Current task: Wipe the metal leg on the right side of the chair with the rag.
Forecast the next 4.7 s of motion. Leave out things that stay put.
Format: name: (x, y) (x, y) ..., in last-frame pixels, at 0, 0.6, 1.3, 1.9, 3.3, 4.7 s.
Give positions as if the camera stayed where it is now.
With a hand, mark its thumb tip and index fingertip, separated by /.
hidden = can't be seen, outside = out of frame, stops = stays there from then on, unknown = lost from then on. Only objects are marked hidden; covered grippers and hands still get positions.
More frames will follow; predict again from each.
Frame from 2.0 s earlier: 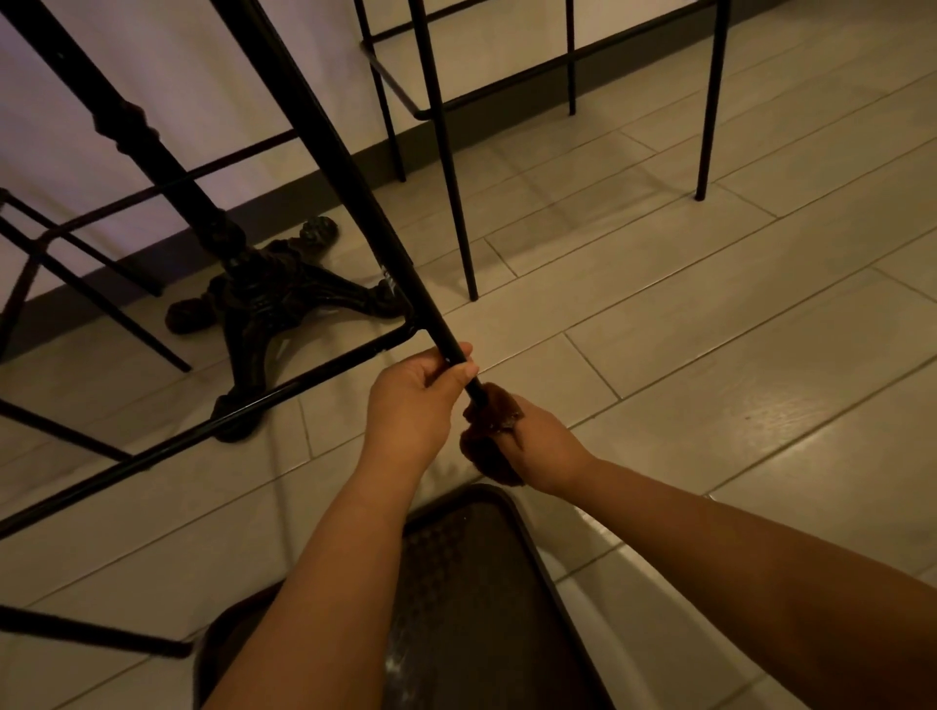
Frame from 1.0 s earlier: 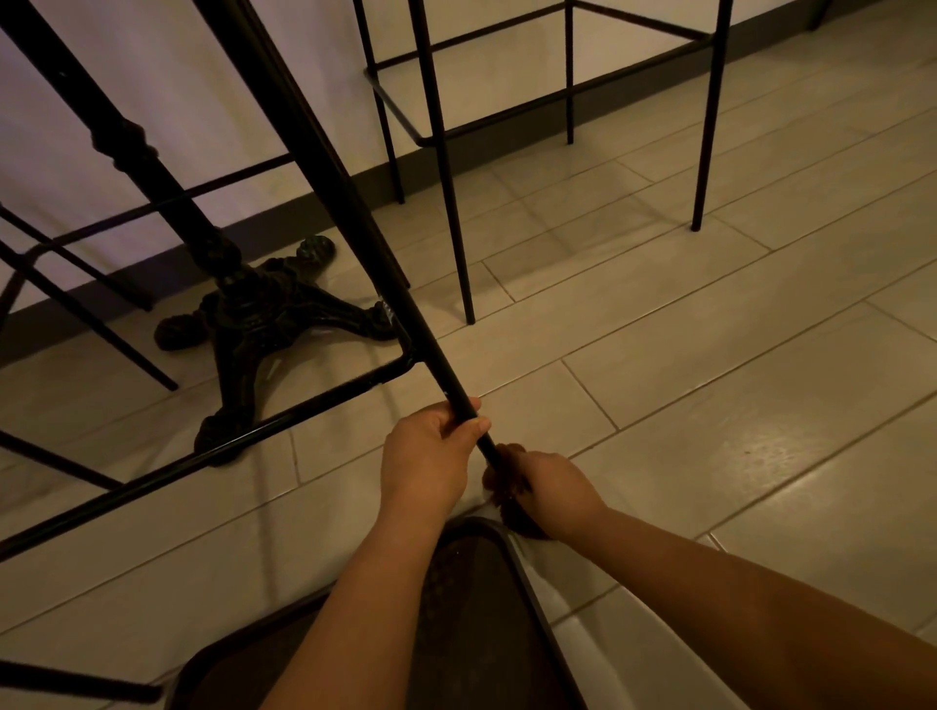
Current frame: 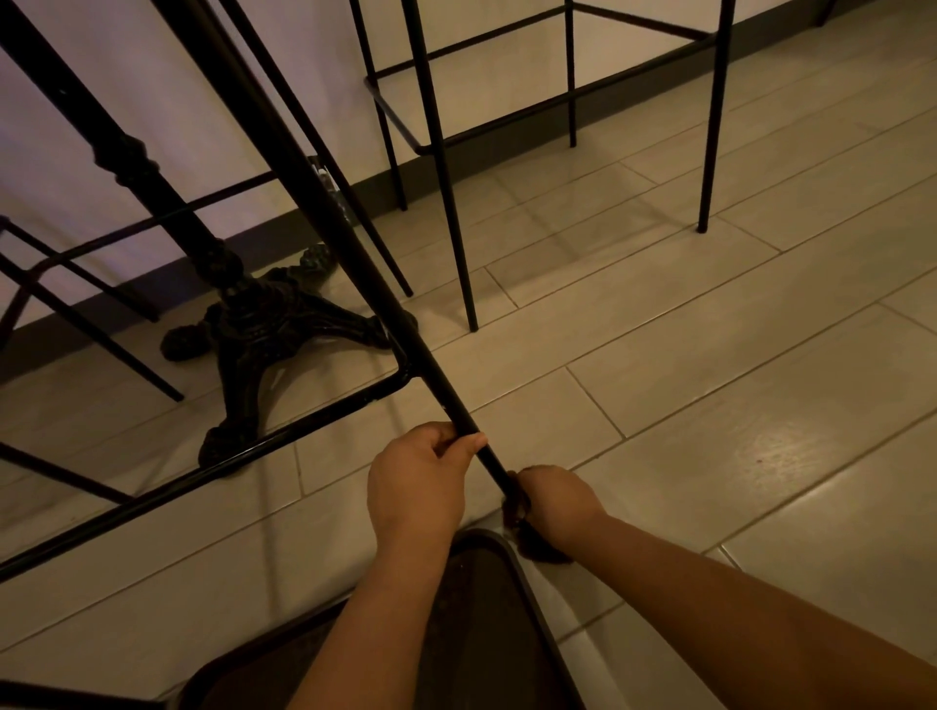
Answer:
dark brown rag: (527, 527) (532, 520) (514, 488) (479, 429) (454, 380) (435, 330)
left hand: (479, 426)/(470, 424) (471, 429)/(478, 437) (450, 428)/(458, 407) (405, 405)/(411, 348) (334, 361)/(368, 342) (404, 321)/(389, 332)
right hand: (511, 500)/(513, 495) (515, 492)/(507, 480) (500, 458)/(496, 460) (465, 395)/(438, 399) (398, 329)/(417, 350) (365, 290)/(418, 302)

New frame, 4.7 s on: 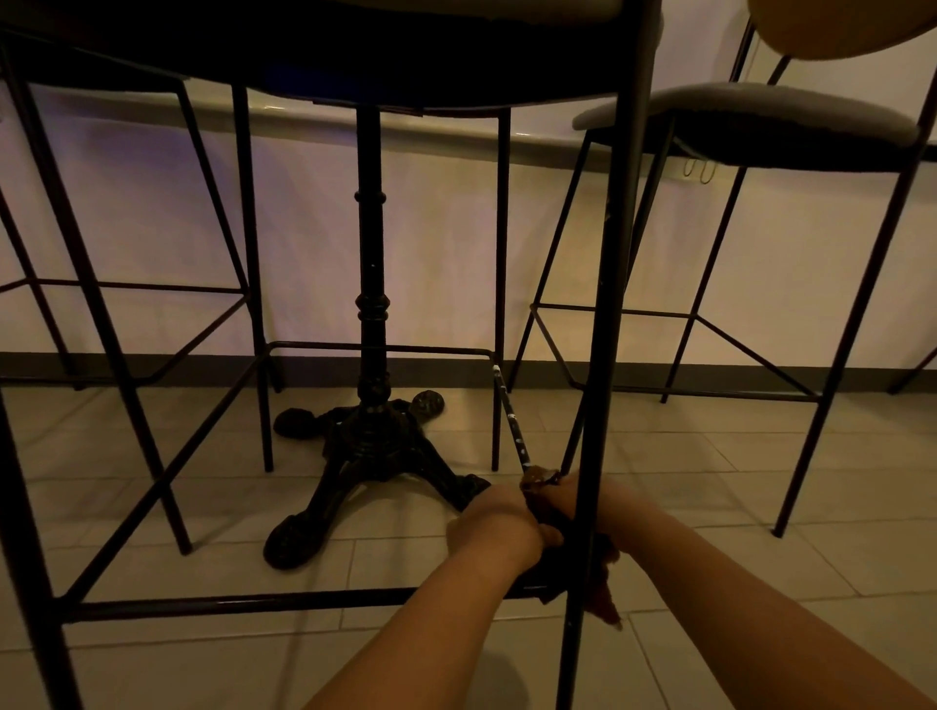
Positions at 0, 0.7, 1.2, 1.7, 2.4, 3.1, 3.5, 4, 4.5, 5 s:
dark brown rag: (568, 545) (556, 532) (554, 530) (557, 522) (554, 498) (540, 475) (543, 469) (533, 454) (521, 430) (506, 426)
left hand: (556, 531)/(534, 530) (562, 520)/(543, 520) (553, 507)/(537, 509) (541, 495)/(536, 499) (557, 495)/(548, 499) (563, 491)/(553, 509) (563, 486)/(552, 504) (544, 493)/(537, 497) (531, 483)/(516, 473) (530, 474)/(514, 453)
right hand: (527, 487)/(557, 512) (533, 475)/(541, 486) (520, 482)/(534, 497) (523, 472)/(533, 490) (524, 460)/(529, 474) (519, 439)/(525, 459) (513, 454)/(522, 466) (517, 428)/(521, 447) (504, 415)/(516, 437) (500, 404)/(509, 430)

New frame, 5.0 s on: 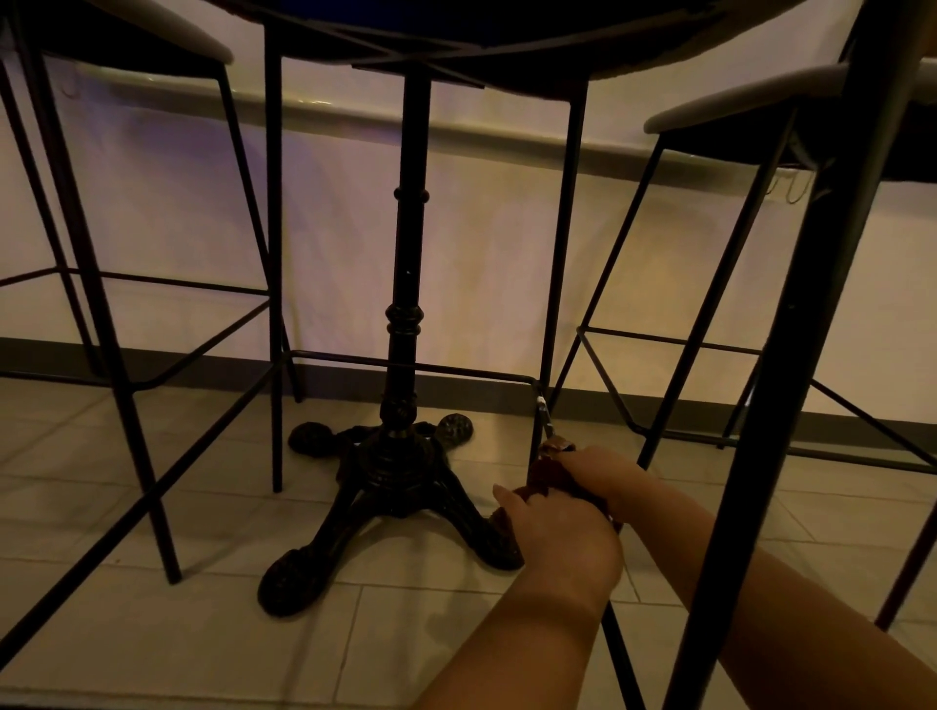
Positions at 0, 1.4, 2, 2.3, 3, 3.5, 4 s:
dark brown rag: (553, 476) (555, 458) (538, 441) (537, 437) (526, 433) stops
left hand: (584, 545)/(563, 512) (574, 525)/(549, 448) (566, 521)/(554, 443) (562, 505)/(564, 441) (577, 502)/(558, 428) (583, 504)/(559, 430) (576, 513)/(555, 430)
right hand: (548, 448)/(556, 480) (554, 427)/(546, 448) (540, 412)/(547, 450) (535, 421)/(542, 439) (521, 406)/(536, 426) (519, 402)/(533, 414) (526, 404)/(527, 423)

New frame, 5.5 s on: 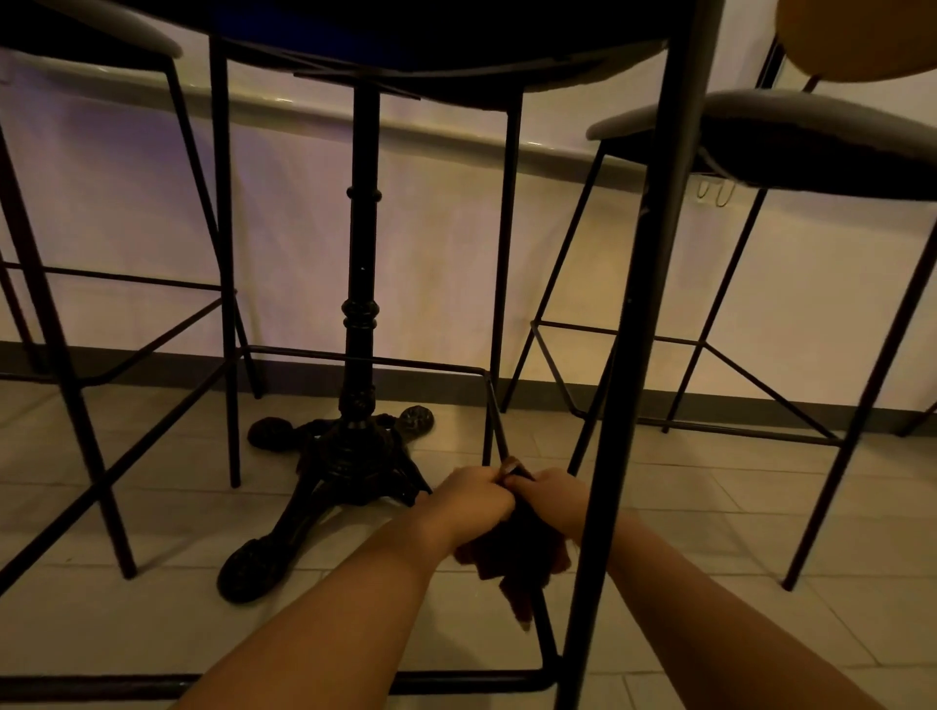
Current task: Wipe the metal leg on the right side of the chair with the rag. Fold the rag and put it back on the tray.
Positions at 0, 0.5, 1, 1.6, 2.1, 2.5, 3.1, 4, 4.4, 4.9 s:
dark brown rag: (518, 545) (525, 570) (533, 600) outside outside outside outside outside outside outside
left hand: (509, 504)/(521, 498) (518, 492)/(514, 472) (524, 528)/(517, 486) outside/(528, 709) outside (269, 627)/(291, 603) outside/(224, 669) outside outside/(248, 701) outside/(235, 684)

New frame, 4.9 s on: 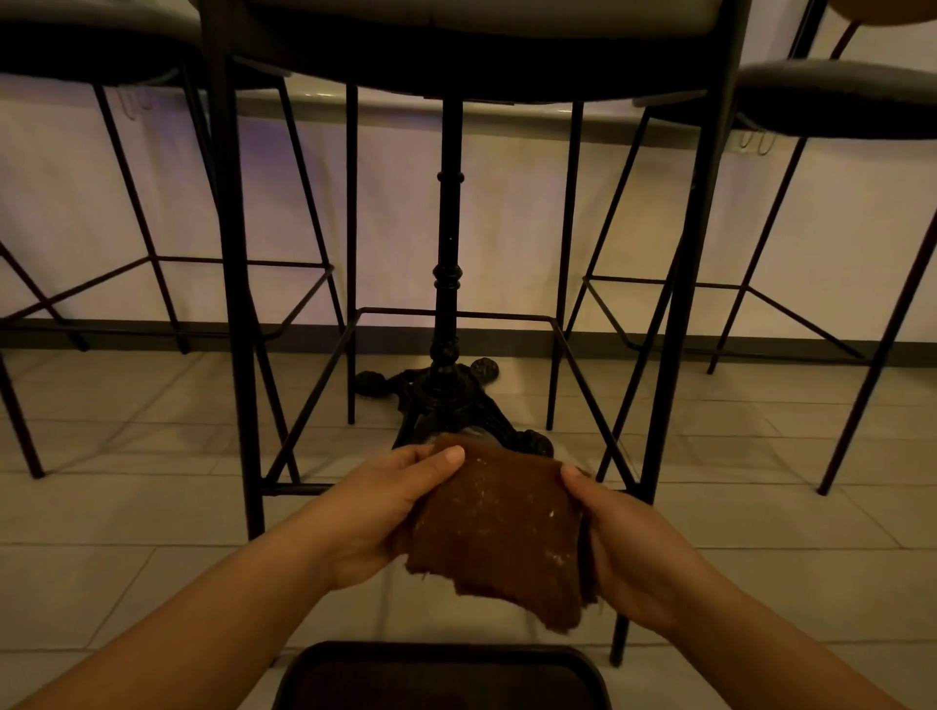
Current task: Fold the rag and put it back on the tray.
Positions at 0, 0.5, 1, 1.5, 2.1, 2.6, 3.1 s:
dark brown rag: (501, 527) (491, 498) (495, 530) (469, 591) outside outside outside
left hand: (462, 456)/(472, 459) (429, 498)/(457, 448) (409, 489)/(454, 500) (422, 590)/(456, 523) outside outside outside
right hand: (556, 466)/(523, 482) (551, 504)/(534, 476) (552, 536)/(544, 550) (515, 598)/(499, 554) outside outside outside

